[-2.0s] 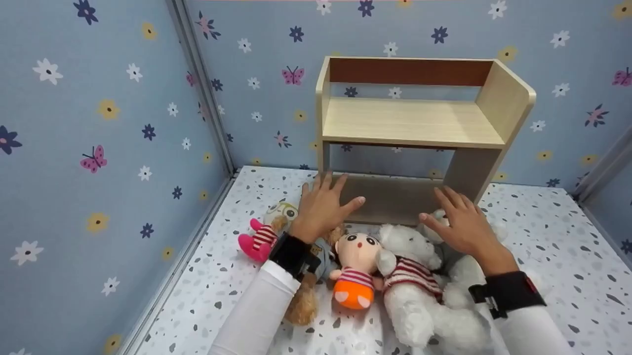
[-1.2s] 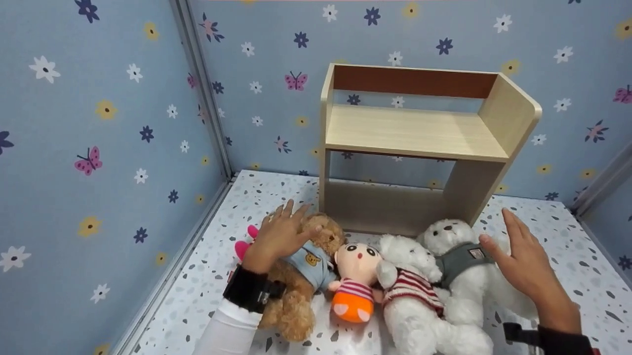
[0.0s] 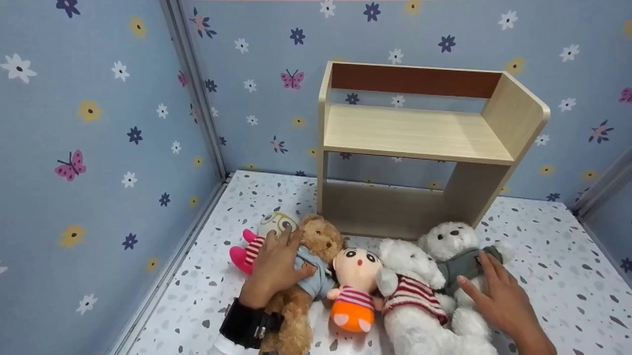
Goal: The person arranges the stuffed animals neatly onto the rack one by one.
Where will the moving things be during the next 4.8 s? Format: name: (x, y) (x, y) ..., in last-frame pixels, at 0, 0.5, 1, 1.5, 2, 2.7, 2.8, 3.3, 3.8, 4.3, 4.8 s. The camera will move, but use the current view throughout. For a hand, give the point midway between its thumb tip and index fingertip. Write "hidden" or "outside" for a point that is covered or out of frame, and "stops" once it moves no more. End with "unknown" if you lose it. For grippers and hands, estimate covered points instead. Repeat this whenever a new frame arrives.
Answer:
left hand: (302, 242) (304, 250) (304, 252) (304, 255) (318, 268) (384, 281) (386, 281) (384, 273) (384, 275) stops
right hand: (464, 257) (441, 266) (399, 284) (378, 297) (375, 299) (377, 303) (378, 303) (387, 293) (388, 292) stops

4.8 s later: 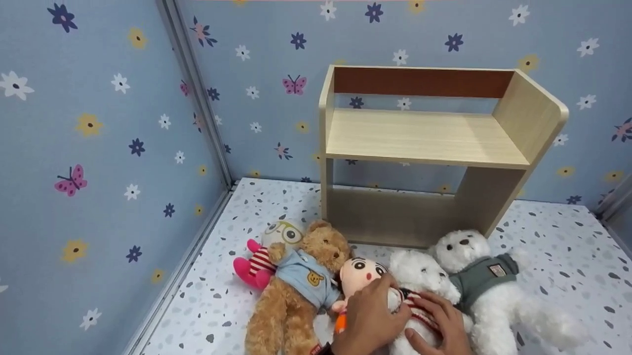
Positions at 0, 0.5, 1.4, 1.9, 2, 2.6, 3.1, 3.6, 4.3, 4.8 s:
white teddy bear in red striped sweater: (418, 304) (418, 305) (420, 305) (423, 304) (424, 302) (424, 302) (427, 303) (431, 303) stops
left hand: (395, 291) (396, 291) (403, 292) (406, 292) (406, 290) (407, 288) (407, 285) (408, 279) (412, 285) (415, 280)
right hand: (402, 306) (402, 308) (409, 309) (413, 310) (414, 310) (421, 305) (427, 302) (431, 307) stops

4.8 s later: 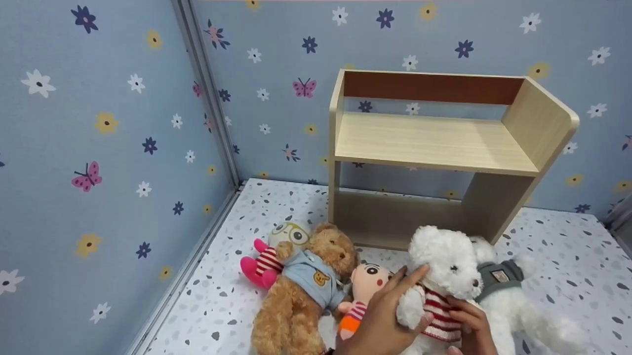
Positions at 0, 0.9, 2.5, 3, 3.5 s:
left hand: (421, 283) (419, 286) (411, 288) (408, 282) (398, 274)
right hand: (438, 314) (452, 315) (445, 297) (450, 300) (445, 302)

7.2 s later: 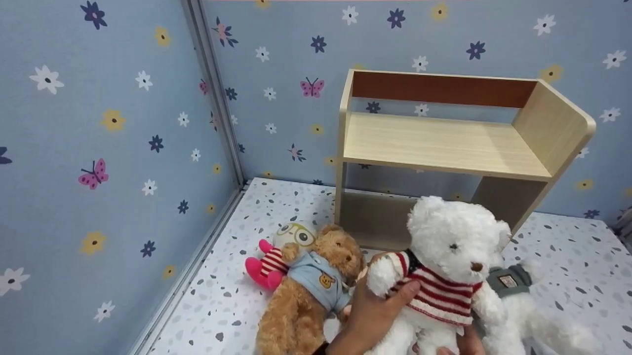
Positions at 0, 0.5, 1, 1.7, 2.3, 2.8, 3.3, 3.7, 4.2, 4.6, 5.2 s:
white teddy bear in red striped sweater: (440, 293) (455, 291) (453, 289) (459, 281) (477, 269) (476, 239) (477, 193) (461, 176) (461, 160) (458, 148) (449, 133)
left hand: (402, 267) (400, 261) (400, 262) (403, 266) (400, 269) (408, 282) (413, 291) stops

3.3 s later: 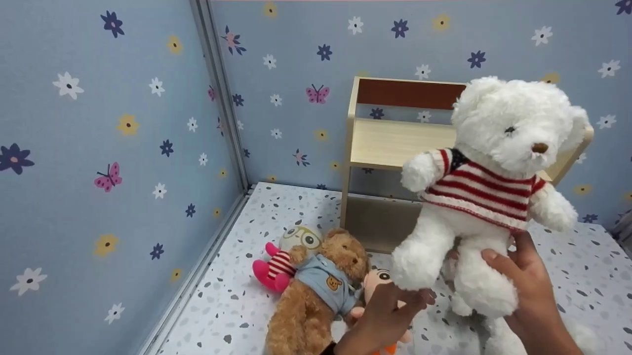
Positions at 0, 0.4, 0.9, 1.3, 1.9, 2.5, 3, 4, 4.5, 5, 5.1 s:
white teddy bear in red striped sweater: (482, 195) (466, 179) (466, 164) (463, 153) (454, 138) (452, 134) (453, 136) (453, 133) (456, 136) (456, 151) (455, 150)
right hand: (483, 227) (471, 208) (470, 196) (466, 183) (457, 168) (457, 162) (461, 166) (445, 159) (450, 163) (451, 178) (447, 177)

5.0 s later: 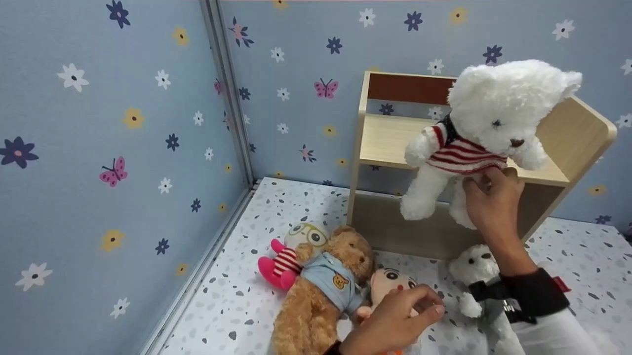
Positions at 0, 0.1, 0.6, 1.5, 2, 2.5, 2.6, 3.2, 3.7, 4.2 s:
white teddy bear in red striped sweater: (470, 150) (470, 149) (471, 141) (469, 126) (466, 123) (465, 119) (464, 118) (463, 114) (462, 111) (460, 106)
right hand: (464, 178) (460, 176) (452, 167) (454, 158) (454, 154) (452, 150) (452, 149) (450, 143) (450, 140) (451, 136)

